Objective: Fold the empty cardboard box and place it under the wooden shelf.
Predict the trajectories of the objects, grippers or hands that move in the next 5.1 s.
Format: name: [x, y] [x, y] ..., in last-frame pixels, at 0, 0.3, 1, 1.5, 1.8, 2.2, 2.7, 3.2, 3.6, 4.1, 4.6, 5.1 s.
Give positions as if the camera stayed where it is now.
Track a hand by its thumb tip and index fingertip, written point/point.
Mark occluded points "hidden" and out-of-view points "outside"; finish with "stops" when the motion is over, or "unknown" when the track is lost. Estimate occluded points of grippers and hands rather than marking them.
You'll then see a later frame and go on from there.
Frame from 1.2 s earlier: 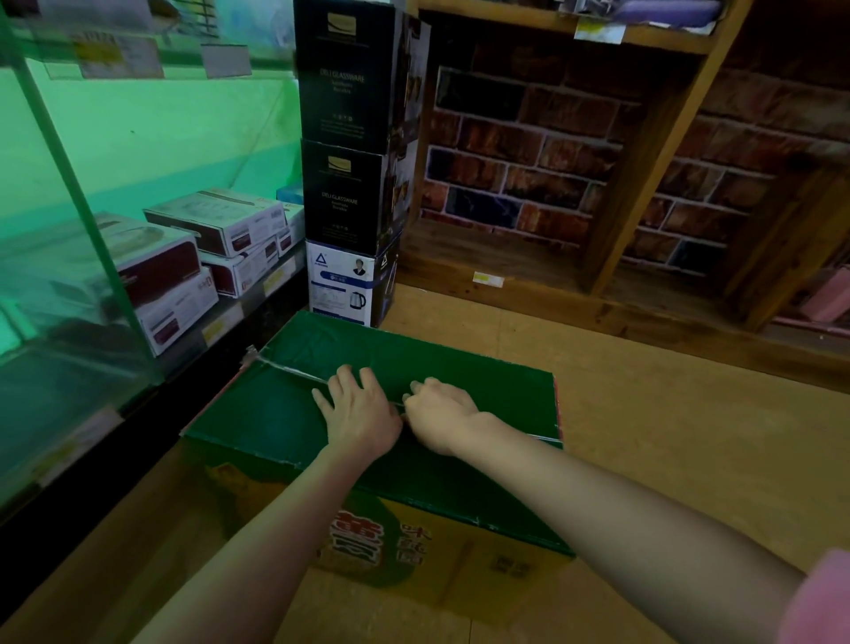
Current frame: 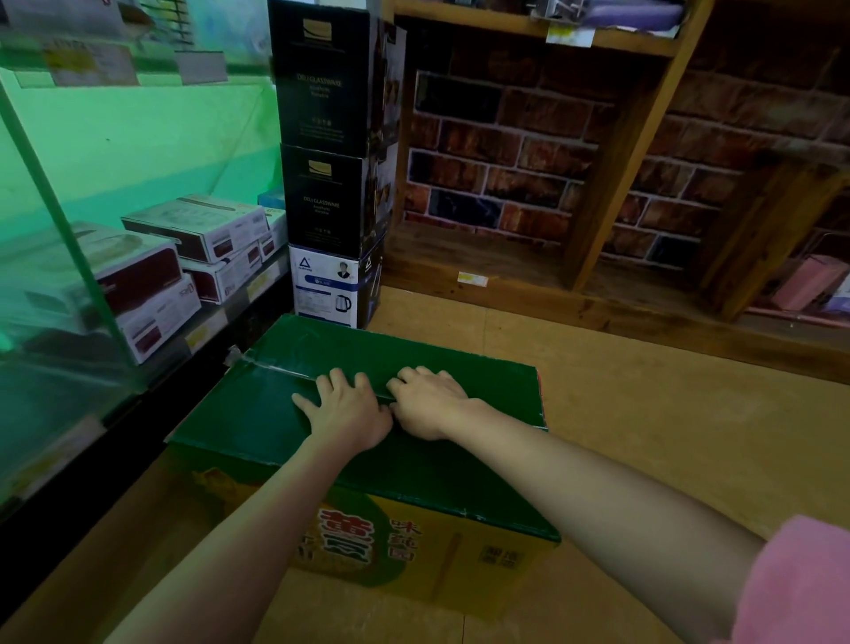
green-topped cardboard box: [376, 451] [379, 455] [387, 457] [394, 445] [409, 443] [403, 441] [390, 457] [435, 425] [525, 304] [573, 176] [539, 193] [527, 218]
left hand: [386, 402]/[359, 380] [384, 412]/[356, 376] [358, 499]/[361, 393] [340, 472]/[362, 397] [313, 416]/[340, 373] [330, 362]/[316, 364] [328, 394]/[317, 357] [425, 368]/[372, 328] [513, 248]/[456, 220] [565, 121]/[513, 96] [527, 160]/[495, 144] [514, 192]/[494, 182]
right hand: [393, 404]/[390, 381] [379, 392]/[376, 367] [368, 370]/[362, 350] [373, 353]/[389, 330] [410, 359]/[433, 337] [418, 381]/[451, 353] [408, 406]/[457, 368] [463, 381]/[497, 352] [553, 255]/[577, 235] [606, 128]/[621, 125] [558, 166]/[576, 161] [540, 195]/[560, 193]

